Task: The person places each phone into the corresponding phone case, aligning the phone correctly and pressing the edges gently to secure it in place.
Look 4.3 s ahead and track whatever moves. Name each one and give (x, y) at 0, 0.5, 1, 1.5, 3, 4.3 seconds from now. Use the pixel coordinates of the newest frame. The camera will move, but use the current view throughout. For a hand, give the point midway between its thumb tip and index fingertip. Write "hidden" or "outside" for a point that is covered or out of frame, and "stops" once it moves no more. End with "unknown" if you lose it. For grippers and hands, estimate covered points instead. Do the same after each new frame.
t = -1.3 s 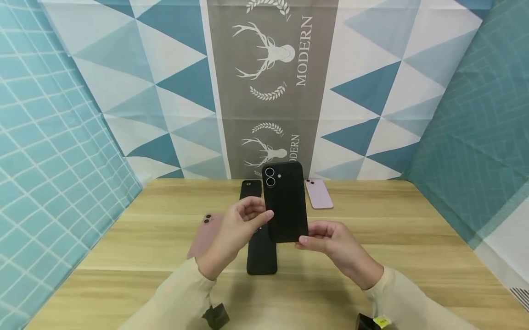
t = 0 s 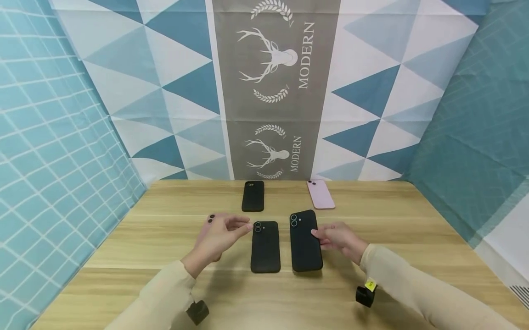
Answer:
black phone case with diagonal camera cutouts: (253, 195) (253, 195) (253, 195) (256, 196) (265, 186) (261, 191)
lilac phone: (321, 194) (321, 194) (321, 194) (319, 195) (313, 191) (306, 188)
left hand: (246, 225) (241, 218) (248, 206) (252, 202) (258, 198) (255, 197)
right hand: (309, 236) (310, 246) (313, 233) (318, 202) (311, 195) (309, 193)

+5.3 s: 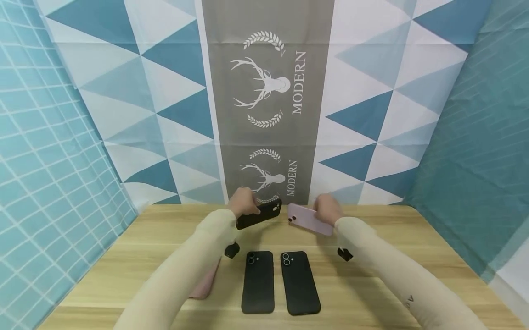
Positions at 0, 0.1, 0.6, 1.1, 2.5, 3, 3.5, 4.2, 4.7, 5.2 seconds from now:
black phone case with diagonal camera cutouts: (260, 214) (259, 210) (260, 216) (277, 218) (296, 230) (307, 232) (287, 227) (285, 227) (282, 226) (281, 221)
lilac phone: (311, 219) (315, 214) (313, 219) (312, 242) (283, 277) (283, 274) (295, 266) (306, 233) (298, 245) (296, 239)
left hand: (252, 212) (252, 208) (251, 212) (267, 213) (283, 226) (292, 227) (276, 223) (271, 227) (265, 227) (265, 226)
right hand: (316, 214) (320, 212) (319, 223) (315, 249) (287, 275) (289, 274) (297, 253) (297, 235) (291, 237) (287, 231)

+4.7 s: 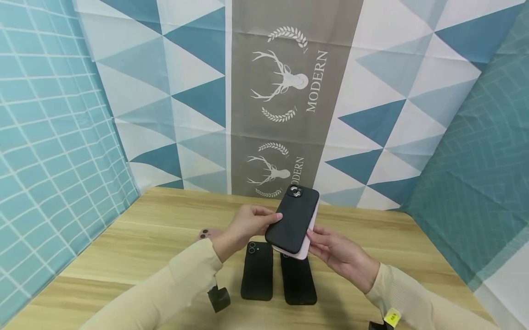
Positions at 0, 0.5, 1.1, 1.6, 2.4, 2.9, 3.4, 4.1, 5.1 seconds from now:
black phone case with diagonal camera cutouts: (293, 219) (293, 214) (288, 216) (286, 209) (287, 209) (286, 212) (285, 215) (286, 224) (290, 240)
left hand: (276, 219) (276, 218) (273, 218) (273, 212) (280, 232) (280, 236) (277, 238) (276, 235) (278, 247)
right hand: (301, 230) (299, 224) (294, 228) (288, 235) (291, 232) (288, 238) (287, 242) (285, 244) (294, 243)

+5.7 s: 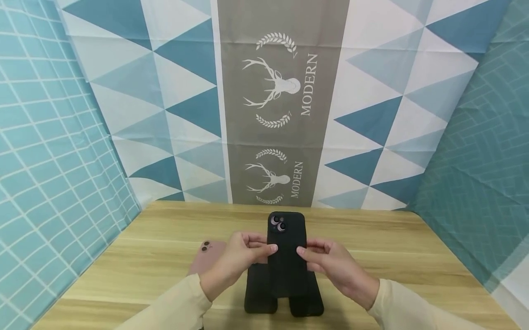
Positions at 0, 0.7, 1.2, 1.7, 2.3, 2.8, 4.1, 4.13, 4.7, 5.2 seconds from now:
black phone case with diagonal camera cutouts: (288, 254) (291, 262) (290, 268) (291, 274) (286, 275) (291, 281) (291, 251) (291, 249) (287, 236) (292, 229)
left hand: (272, 247) (276, 249) (276, 249) (277, 250) (274, 237) (276, 240) (281, 244) (281, 245) (277, 237) (281, 254)

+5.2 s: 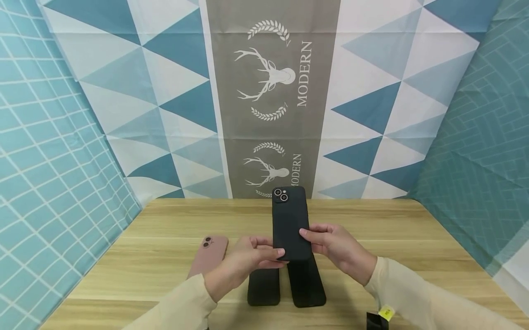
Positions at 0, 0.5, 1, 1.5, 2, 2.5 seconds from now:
black phone case with diagonal camera cutouts: (291, 224) (283, 222) (292, 237) (305, 236) (348, 252) hidden
left hand: (280, 249) (272, 242) (285, 260) (299, 257) (254, 236) unknown
right hand: (293, 232) (287, 246) (290, 230) (297, 231) (336, 254) unknown

